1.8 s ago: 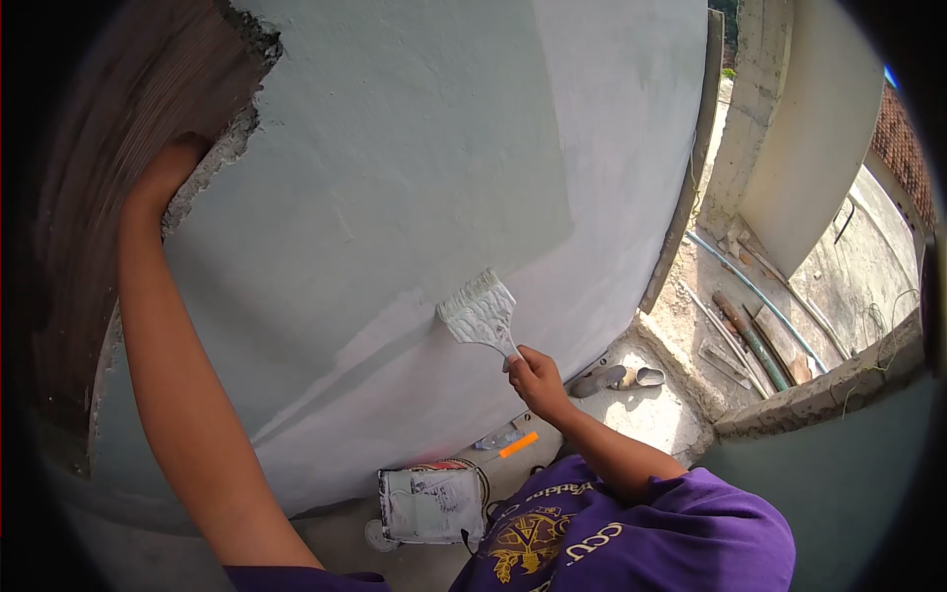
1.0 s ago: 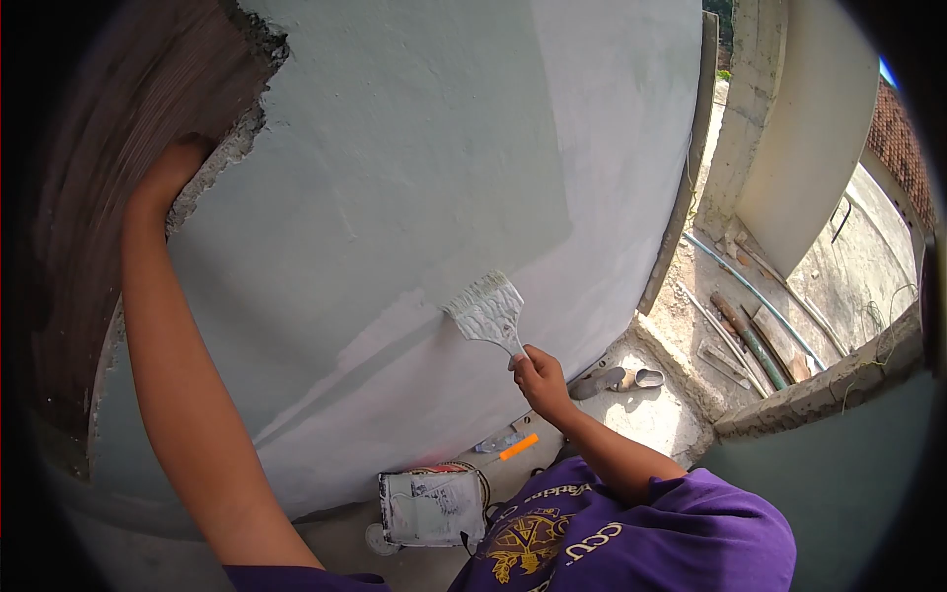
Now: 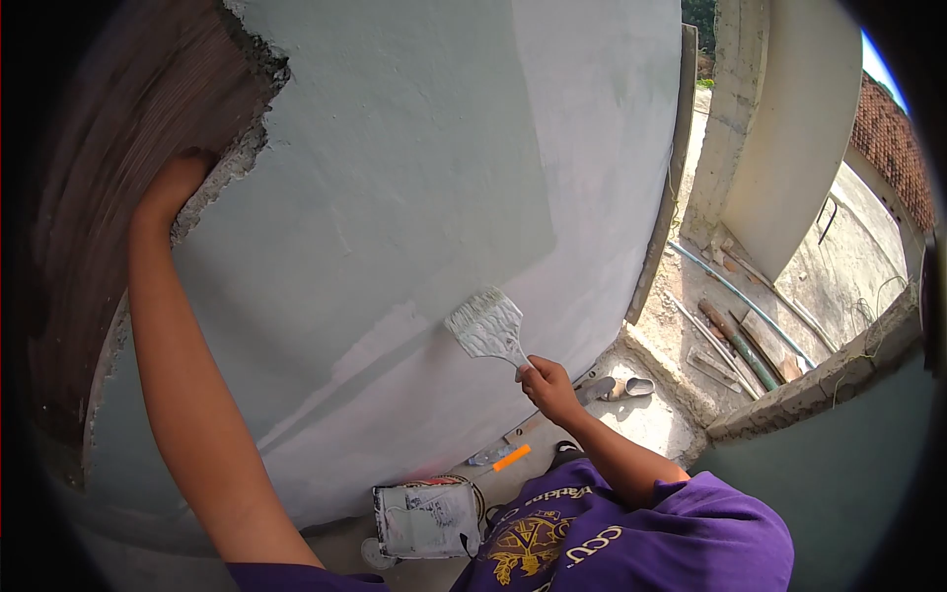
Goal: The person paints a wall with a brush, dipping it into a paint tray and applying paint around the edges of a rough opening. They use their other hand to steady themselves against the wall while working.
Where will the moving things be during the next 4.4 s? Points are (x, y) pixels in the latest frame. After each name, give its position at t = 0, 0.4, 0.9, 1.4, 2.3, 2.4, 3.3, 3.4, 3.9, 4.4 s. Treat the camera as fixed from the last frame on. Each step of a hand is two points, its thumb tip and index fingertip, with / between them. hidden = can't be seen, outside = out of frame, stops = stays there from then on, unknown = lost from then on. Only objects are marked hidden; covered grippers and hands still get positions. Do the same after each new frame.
wide paint-covered brush: (493, 332) (544, 301) (503, 263) (506, 293) (479, 261) (482, 270) (492, 319) (494, 320) (477, 314) (467, 301)
right hand: (527, 365)/(524, 381) (568, 342)/(558, 358) (534, 308)/(523, 324) (541, 332)/(534, 349) (513, 307)/(506, 328) (515, 311)/(508, 332) (520, 349)/(518, 367) (523, 351)/(521, 369) (508, 349)/(507, 366) (501, 339)/(500, 357)

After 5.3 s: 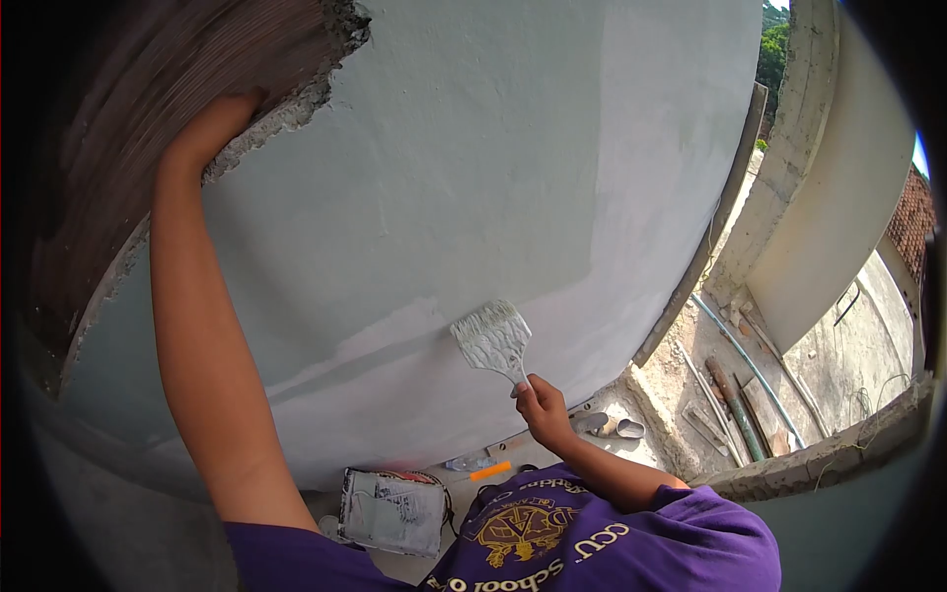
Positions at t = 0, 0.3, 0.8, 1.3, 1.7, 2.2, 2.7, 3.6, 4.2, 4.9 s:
wide paint-covered brush: (497, 345) (488, 303) (482, 323) (495, 324) (496, 335) (483, 316) (478, 311) (486, 336) stops
right hand: (520, 381)/(517, 397) (513, 352)/(506, 370) (507, 370)/(503, 385) (518, 369)/(511, 386) (516, 371)/(512, 387) (507, 359)/(502, 376) (503, 357)/(499, 374) (511, 376)/(509, 392) stops

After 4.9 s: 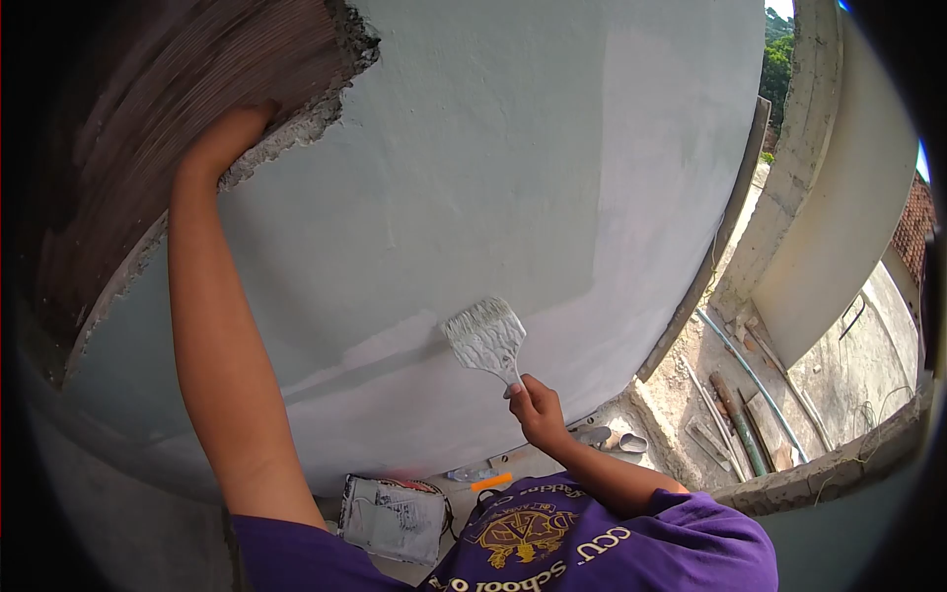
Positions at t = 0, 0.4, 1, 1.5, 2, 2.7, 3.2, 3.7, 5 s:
wide paint-covered brush: (490, 343) (483, 324) (480, 311) (493, 322) (520, 342) (554, 323) (526, 359) (509, 335) (509, 322)
right hand: (514, 384)/(511, 400) (505, 366)/(503, 377) (506, 358)/(503, 374) (518, 369)/(512, 385) (541, 383)/(532, 400) (573, 367)/(560, 388) (545, 393)/(537, 413) (529, 375)/(522, 395) (527, 362)/(520, 383)

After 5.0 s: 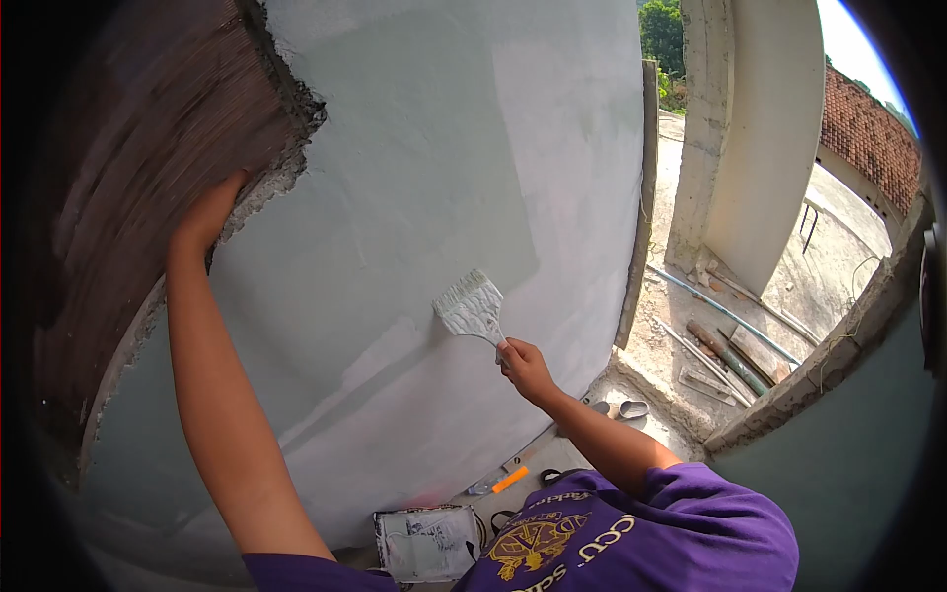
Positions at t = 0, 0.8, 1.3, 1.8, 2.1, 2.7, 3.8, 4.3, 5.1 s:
wide paint-covered brush: (475, 312) (518, 314) (507, 271) (499, 228) (516, 319) (469, 302) (454, 302) (471, 343) (472, 348)
right hand: (501, 341)/(501, 362) (541, 337)/(536, 358) (533, 304)/(529, 325) (530, 268)/(524, 291) (538, 344)/(534, 363) (496, 334)/(496, 357) (492, 333)/(496, 357) (501, 369)/(505, 387) (499, 375)/(504, 394)

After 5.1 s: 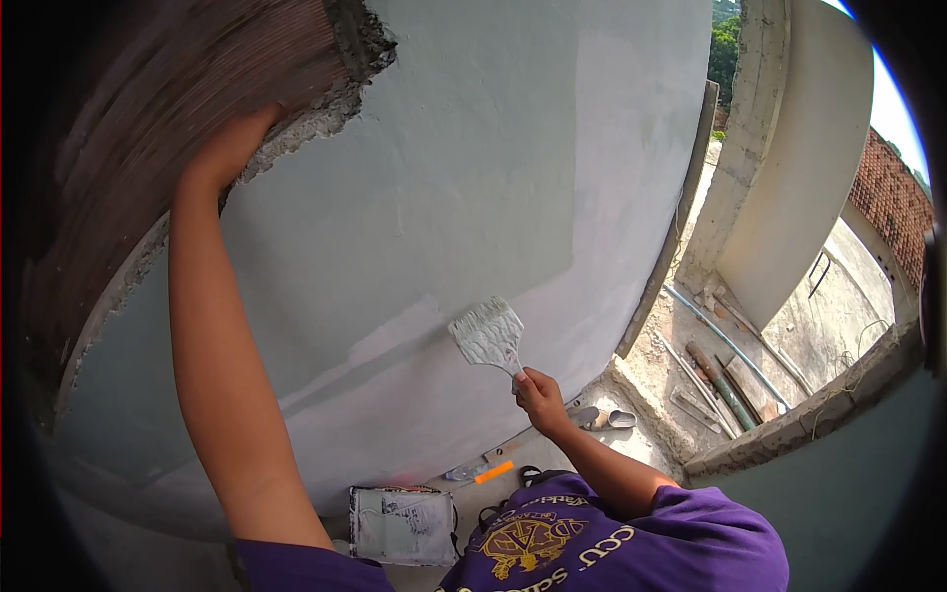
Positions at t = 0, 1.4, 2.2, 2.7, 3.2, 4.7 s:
wide paint-covered brush: (493, 339) (461, 305) (462, 311) (462, 317) (463, 320) (464, 325)
right hand: (518, 372)/(518, 392) (490, 347)/(488, 369) (486, 354)/(486, 375) (489, 356)/(489, 378) (489, 358)/(487, 380) (488, 364)/(489, 386)

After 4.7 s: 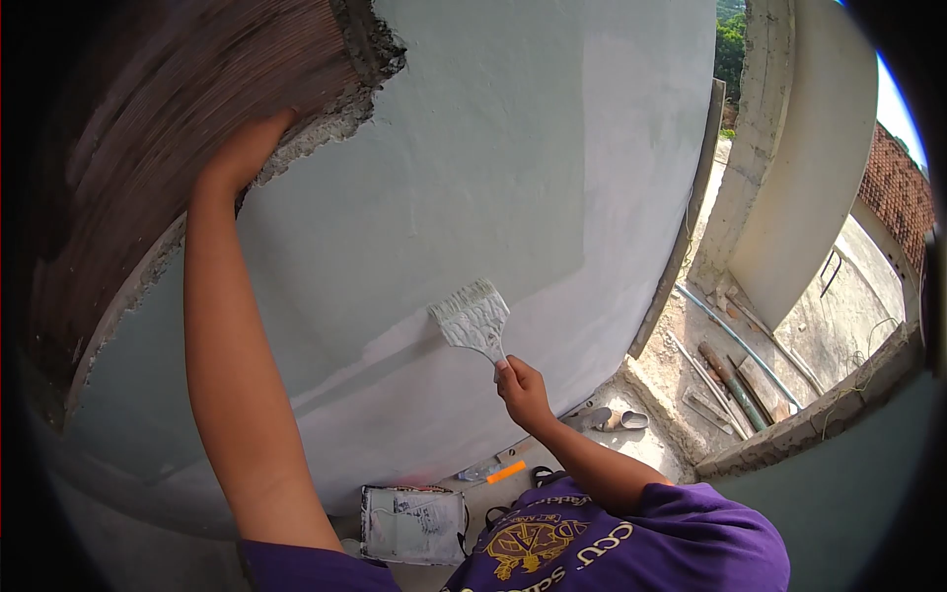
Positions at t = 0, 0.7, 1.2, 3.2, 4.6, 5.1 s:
wide paint-covered brush: (476, 324) (481, 324) hidden hidden (482, 291) (486, 303)

